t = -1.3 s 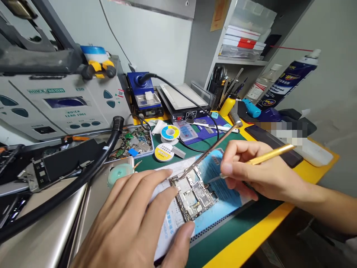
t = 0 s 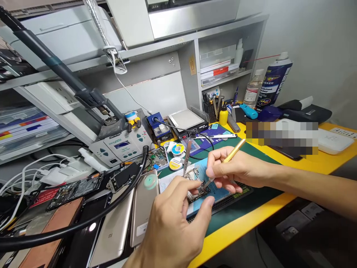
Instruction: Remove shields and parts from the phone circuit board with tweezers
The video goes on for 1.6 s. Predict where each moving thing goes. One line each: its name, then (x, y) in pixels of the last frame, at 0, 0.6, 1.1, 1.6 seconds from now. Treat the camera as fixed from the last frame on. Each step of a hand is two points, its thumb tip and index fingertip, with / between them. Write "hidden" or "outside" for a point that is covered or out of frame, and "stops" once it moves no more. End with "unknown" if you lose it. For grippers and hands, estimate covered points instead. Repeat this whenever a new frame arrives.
gold-handled precision knife: (226, 161) (230, 167) (223, 157) (216, 155)
left hand: (203, 195)/(205, 190) (197, 205)/(205, 215) unknown
right hand: (204, 181)/(214, 173) (210, 190)/(219, 185) (204, 175)/(204, 169) (196, 176)/(208, 171)

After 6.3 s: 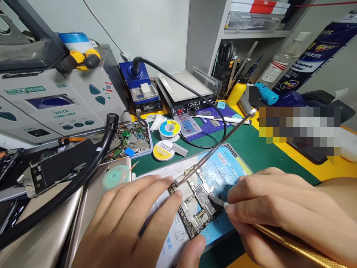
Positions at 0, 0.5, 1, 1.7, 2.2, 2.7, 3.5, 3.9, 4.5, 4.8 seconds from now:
gold-handled precision knife: (267, 232) (265, 232) (265, 234) (266, 235) (270, 226) (264, 230) (214, 200) (214, 201) (211, 197) (211, 198)
right hand: (234, 213)/(229, 221) (232, 213)/(228, 220) (233, 213)/(226, 221) (230, 209)/(221, 216) (233, 204)/(229, 216) (237, 207)/(227, 211) (242, 231)/(223, 221) (244, 238)/(219, 221) (244, 228)/(217, 215) (255, 236)/(216, 216)

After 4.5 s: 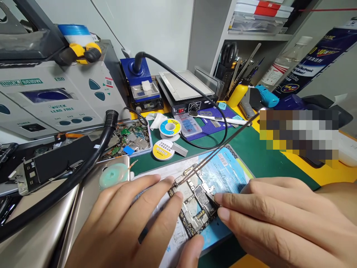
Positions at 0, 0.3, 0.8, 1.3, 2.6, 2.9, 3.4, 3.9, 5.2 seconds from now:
right hand: (246, 231)/(218, 217) (258, 240)/(217, 218) (263, 253)/(214, 219) (250, 240)/(216, 218) (243, 216)/(226, 218) (249, 225)/(223, 221) (255, 235)/(223, 219) (251, 231)/(224, 223) (251, 230)/(219, 219)

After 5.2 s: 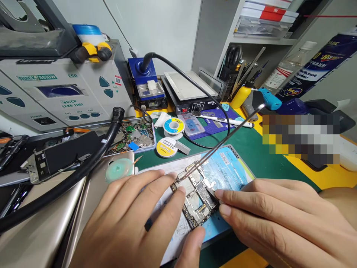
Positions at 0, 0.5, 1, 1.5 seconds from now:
gold-handled precision knife: (213, 194) (216, 195) (286, 178) (278, 169)
right hand: (250, 224)/(219, 214) (245, 219)/(226, 216) (224, 187)/(238, 183) (255, 212)/(242, 177)

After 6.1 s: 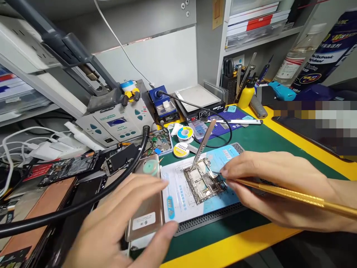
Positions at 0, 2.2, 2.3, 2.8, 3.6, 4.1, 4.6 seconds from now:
right hand: (231, 180)/(225, 183) (229, 219)/(211, 204) (231, 220)/(213, 205) (228, 219)/(213, 207) (227, 214)/(213, 205) (232, 221)/(213, 206) (233, 223)/(211, 206)

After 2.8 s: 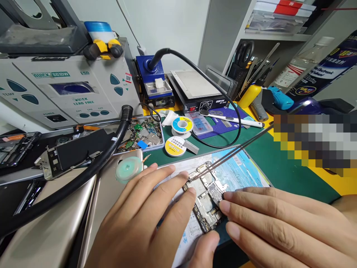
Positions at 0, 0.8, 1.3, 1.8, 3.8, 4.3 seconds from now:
left hand: (187, 225)/(192, 197) (188, 218)/(194, 193) (188, 218)/(195, 196) (215, 214)/(209, 186) unknown
right hand: (258, 264)/(221, 230) (261, 260)/(222, 229) outside/(220, 229) outside/(217, 228) (224, 248)/(228, 215) (237, 222)/(243, 225)

